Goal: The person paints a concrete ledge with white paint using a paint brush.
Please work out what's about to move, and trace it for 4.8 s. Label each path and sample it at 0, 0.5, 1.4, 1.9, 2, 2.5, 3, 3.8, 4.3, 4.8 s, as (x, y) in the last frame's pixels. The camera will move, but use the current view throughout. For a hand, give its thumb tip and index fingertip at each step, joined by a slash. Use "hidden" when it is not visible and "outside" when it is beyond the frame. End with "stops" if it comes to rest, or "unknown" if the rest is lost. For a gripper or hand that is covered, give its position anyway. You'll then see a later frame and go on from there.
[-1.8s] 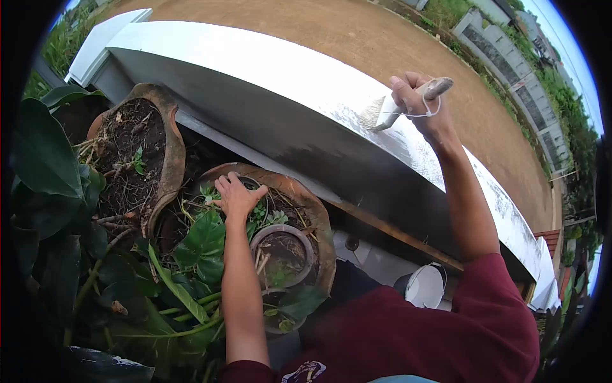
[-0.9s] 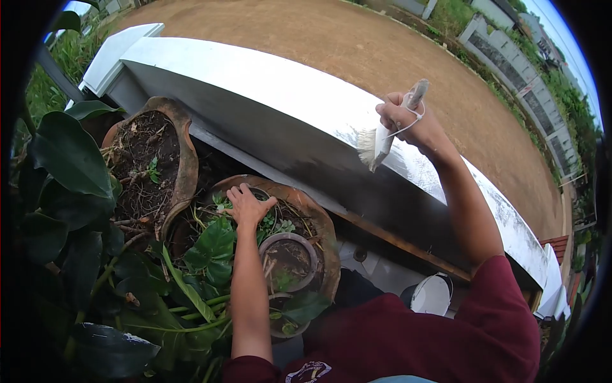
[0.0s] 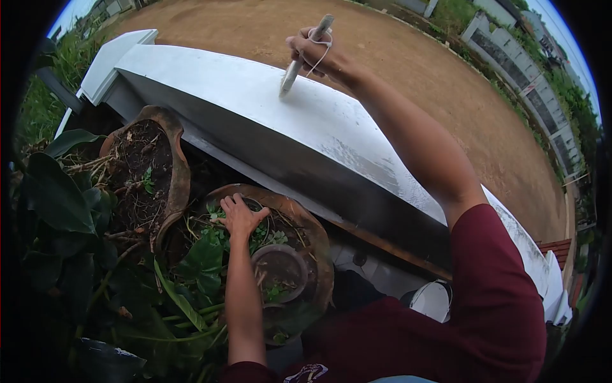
white paint brush: (302, 57) (279, 59) (362, 123) (234, 83) (267, 92) (233, 68) (224, 68) (245, 60) (293, 58) (259, 67)
right hand: (289, 42)/(298, 54) (260, 43)/(275, 59) (344, 106)/(356, 115) (219, 76)/(233, 81) (248, 81)/(262, 86) (211, 77)/(232, 78) (200, 75)/(206, 72) (220, 54)/(234, 52) (267, 48)/(276, 52) (239, 60)/(251, 66)

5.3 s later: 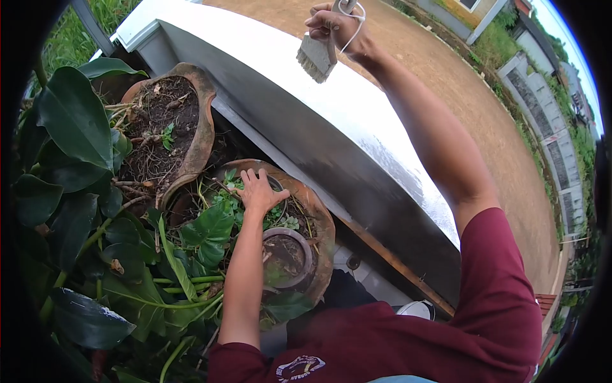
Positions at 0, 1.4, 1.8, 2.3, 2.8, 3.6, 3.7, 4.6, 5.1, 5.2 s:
white paint brush: (324, 41) (269, 54) (310, 39) (483, 170) (392, 116) (355, 105) (407, 136) (404, 61) (439, 156) (442, 133)
right hand: (304, 28)/(303, 32) (260, 44)/(270, 50) (296, 25)/(304, 37) (475, 148)/(479, 157) (387, 98)/(390, 117) (349, 82)/(351, 99) (396, 112)/(401, 127) (394, 40)/(398, 57) (432, 139)/(436, 151) (432, 114)/(437, 126)

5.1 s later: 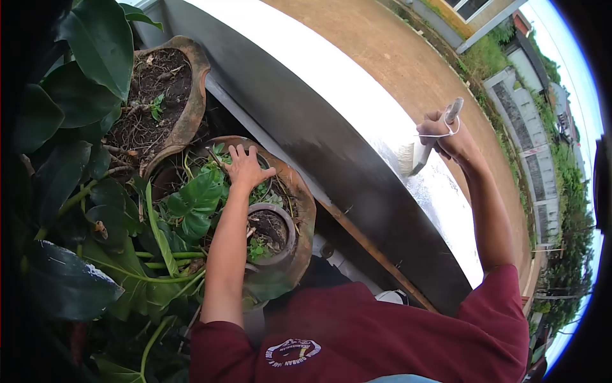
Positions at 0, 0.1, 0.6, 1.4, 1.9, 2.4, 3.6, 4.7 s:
white paint brush: (427, 140) (432, 119) (425, 175) (382, 255) (252, 118) (328, 199) (378, 211) (353, 167)
right hand: (422, 124)/(425, 135) (424, 102)/(428, 113) (424, 158)/(431, 174) (373, 274)/(372, 269) (254, 140)/(251, 138) (320, 229)/(311, 218) (350, 222)/(360, 233) (342, 191)/(344, 193)

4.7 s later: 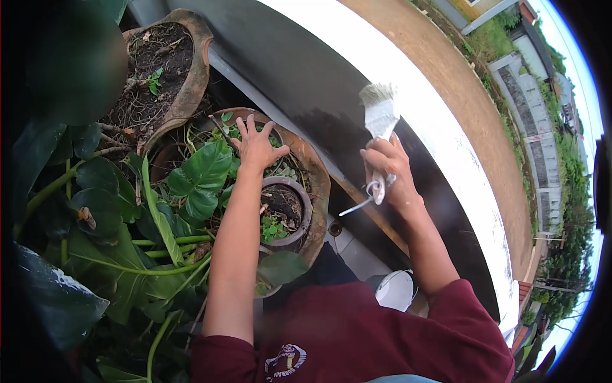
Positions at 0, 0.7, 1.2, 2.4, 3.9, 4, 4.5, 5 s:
white paint brush: (381, 134) (261, 34) (384, 185) (414, 192) (400, 236) (394, 235) (388, 245) (357, 199)
right hand: (368, 161)/(372, 163) (255, 59)/(249, 57) (366, 212)/(372, 216) (397, 218)/(404, 229) (385, 259)/(399, 260) (381, 257)/(394, 256) (380, 261)/(388, 259) (356, 222)/(355, 213)

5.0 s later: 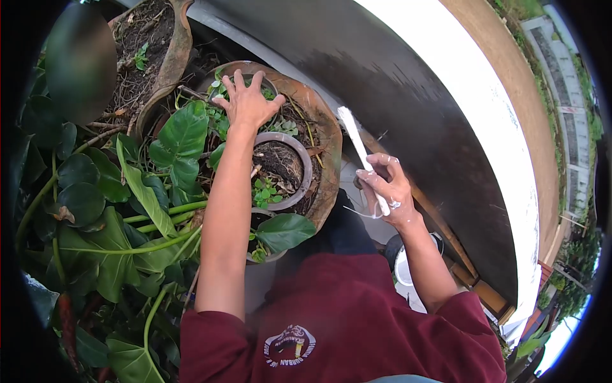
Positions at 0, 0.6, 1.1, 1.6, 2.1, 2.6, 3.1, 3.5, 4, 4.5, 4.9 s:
white paint brush: (363, 156) (257, 56) (259, 53) (289, 70) (311, 83) (306, 78) (310, 92) (318, 88) (306, 78) (379, 178) (408, 249)
left hand: (279, 100)/(259, 74) (278, 104)/(251, 68) stops
right hand: (364, 184)/(361, 173) (258, 68)/(253, 60) (256, 71)/(251, 66) (288, 84)/(286, 79) (310, 95)/(310, 94) (308, 86)/(306, 85) (312, 128)/(307, 117) (317, 114)/(316, 106) (308, 100)/(307, 91) (383, 213)/(386, 213) (403, 271)/(403, 270)

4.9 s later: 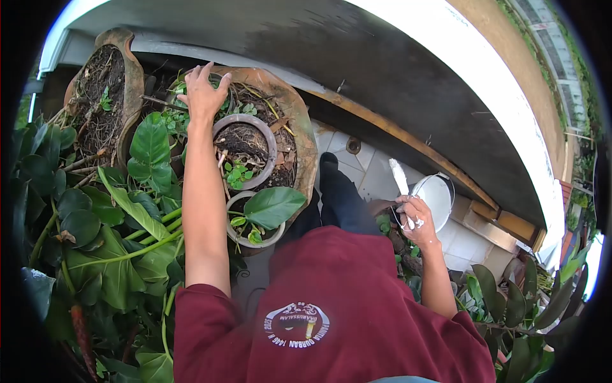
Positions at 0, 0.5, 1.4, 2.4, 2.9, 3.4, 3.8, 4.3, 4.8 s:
white paint brush: (403, 189) (439, 213) (428, 207) (415, 209) (432, 226) (433, 220) (437, 218) (409, 182) (303, 127)
left hand: (229, 76)/(210, 63) (240, 48)/(226, 43) (332, 184)/(335, 173) (328, 182)/(334, 169) (327, 184)/(332, 170) (326, 183)/(331, 171) (322, 185)/(327, 170) (378, 197)/(375, 194) (315, 134)/(321, 134)
right hand: (405, 214)/(404, 212) (437, 228)/(437, 225) (428, 207)/(430, 207) (416, 209)/(417, 207) (441, 228)/(436, 226) (434, 220)/(431, 220) (444, 225)/(441, 224) (410, 201)/(419, 197) (324, 174)/(313, 160)

